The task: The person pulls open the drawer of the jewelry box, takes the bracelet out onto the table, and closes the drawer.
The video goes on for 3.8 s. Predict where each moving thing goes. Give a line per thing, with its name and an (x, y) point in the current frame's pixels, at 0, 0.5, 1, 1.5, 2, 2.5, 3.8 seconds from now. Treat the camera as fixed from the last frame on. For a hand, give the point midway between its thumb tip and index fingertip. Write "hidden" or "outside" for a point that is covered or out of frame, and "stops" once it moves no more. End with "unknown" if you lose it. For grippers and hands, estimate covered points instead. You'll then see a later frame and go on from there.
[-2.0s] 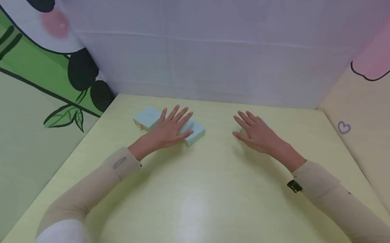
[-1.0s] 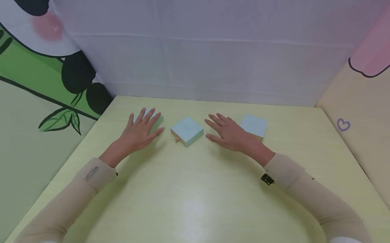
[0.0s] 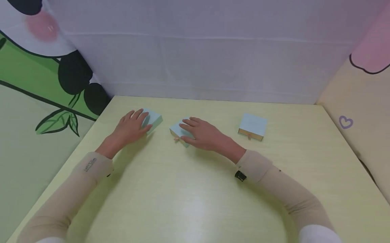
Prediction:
left hand: (144, 119) (145, 120) (144, 121) (136, 123) (140, 117) (144, 115) (140, 119)
right hand: (176, 132) (171, 134) stops

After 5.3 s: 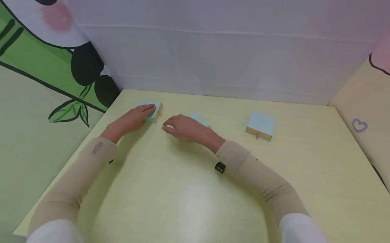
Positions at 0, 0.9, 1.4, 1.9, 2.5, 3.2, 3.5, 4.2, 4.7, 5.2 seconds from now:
right hand: (159, 127) (157, 112) (155, 112) (157, 112) (165, 113) (175, 114) (177, 115) (175, 115) (170, 109) (159, 112)

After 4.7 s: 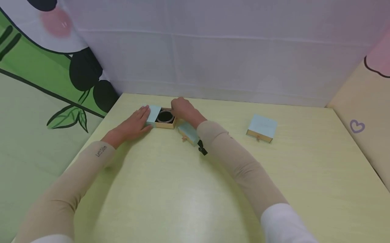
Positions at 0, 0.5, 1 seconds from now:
right hand: (170, 112) (158, 116) (154, 118)

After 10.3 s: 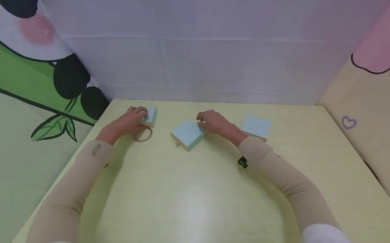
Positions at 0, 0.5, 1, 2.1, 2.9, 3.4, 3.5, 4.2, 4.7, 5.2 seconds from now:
right hand: (193, 122) (194, 123) (199, 126) (216, 137) unknown

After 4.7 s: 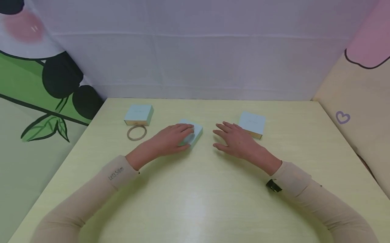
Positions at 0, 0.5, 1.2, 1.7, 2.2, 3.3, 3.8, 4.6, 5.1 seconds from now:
left hand: (186, 138) (191, 131) (188, 133) (178, 134) (188, 128) (180, 132) (182, 131) (180, 131) (178, 131)
right hand: (209, 138) (208, 140) (210, 140) (211, 142) (212, 143) (215, 142) (202, 131) (189, 127) (196, 126)

